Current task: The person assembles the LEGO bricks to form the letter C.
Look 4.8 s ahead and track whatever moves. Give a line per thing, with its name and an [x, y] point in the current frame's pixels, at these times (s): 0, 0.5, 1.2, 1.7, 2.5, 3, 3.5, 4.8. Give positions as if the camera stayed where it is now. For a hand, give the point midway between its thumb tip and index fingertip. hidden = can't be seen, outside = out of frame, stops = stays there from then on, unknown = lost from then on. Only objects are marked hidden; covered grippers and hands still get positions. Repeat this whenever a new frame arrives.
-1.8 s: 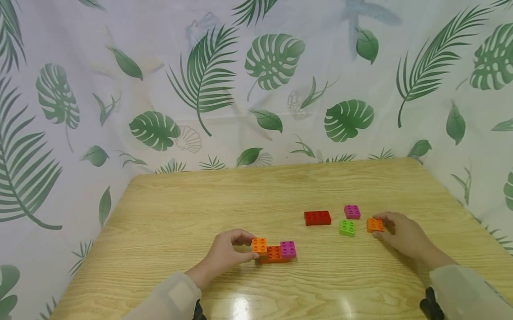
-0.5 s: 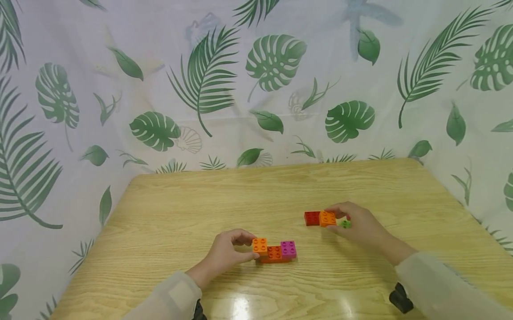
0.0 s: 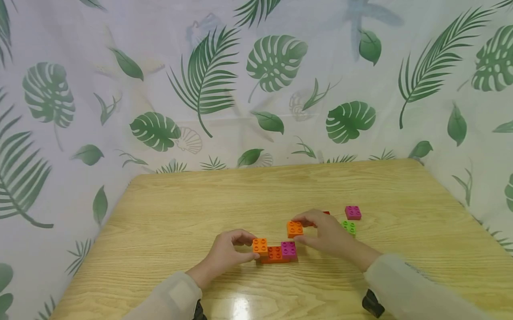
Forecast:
orange square LEGO brick: [294, 228] [271, 234] [258, 241] [256, 240] [258, 244] stops
right hand: [298, 225] [275, 230] [266, 236] [266, 237] [267, 238] [271, 235] [296, 230] [345, 221]

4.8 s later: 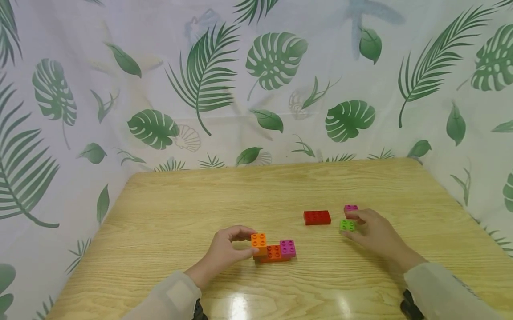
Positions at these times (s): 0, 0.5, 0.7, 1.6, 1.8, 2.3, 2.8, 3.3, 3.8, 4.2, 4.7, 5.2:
lime green square LEGO brick: [347, 227] [347, 227] [346, 221] [316, 219] [306, 223] [281, 228] [265, 232] [258, 236] stops
right hand: [344, 219] [346, 221] [345, 217] [319, 216] [309, 219] [287, 224] [271, 228] [265, 231] [265, 232] [266, 232] [266, 232] [275, 227]

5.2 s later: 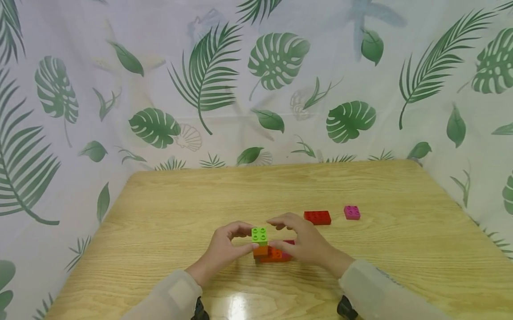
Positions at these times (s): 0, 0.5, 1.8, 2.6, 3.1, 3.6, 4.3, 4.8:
long red LEGO brick: [317, 217] [317, 217] [316, 219] [296, 208] [279, 222] [275, 229] stops
right hand: [275, 227] [300, 213] [315, 214] [296, 204] [280, 218] [278, 225] stops

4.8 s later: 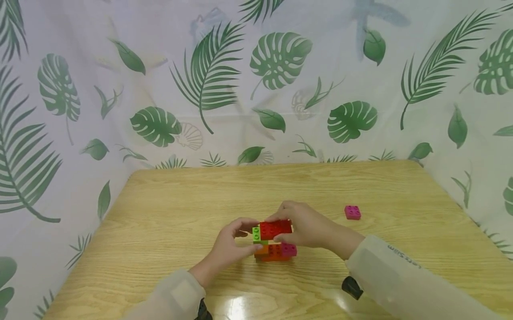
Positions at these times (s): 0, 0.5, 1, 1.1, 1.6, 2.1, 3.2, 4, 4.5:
magenta square LEGO brick: [353, 212] [353, 212] [353, 212] [353, 212] [353, 212] [353, 212] [353, 213] [345, 213] [313, 227]
right hand: [277, 227] [277, 226] [277, 226] [277, 224] [293, 223] [320, 211] [352, 208] [343, 209] [316, 221]

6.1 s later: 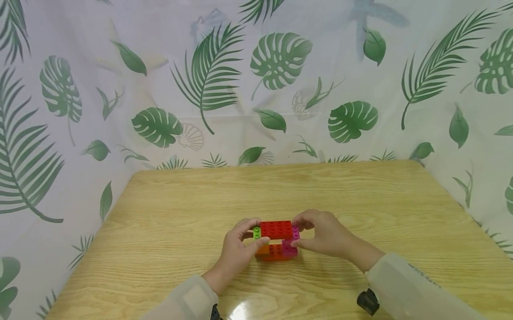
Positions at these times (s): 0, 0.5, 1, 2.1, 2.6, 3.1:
orange square LEGO brick: [264, 247] [264, 247] [264, 247] [262, 247] [263, 235] [261, 231]
lime green square LEGO brick: [257, 233] [257, 233] [257, 233] [259, 235] [262, 225] [260, 223]
long red LEGO brick: [277, 229] [277, 229] [277, 229] [277, 230] [277, 216] [273, 217]
magenta square LEGO brick: [295, 233] [296, 232] [295, 231] [296, 232] [290, 225] [287, 224]
left hand: [274, 224] [275, 224] [276, 225] [268, 235] [266, 228] [266, 227]
right hand: [297, 230] [296, 228] [296, 228] [297, 228] [297, 218] [295, 217]

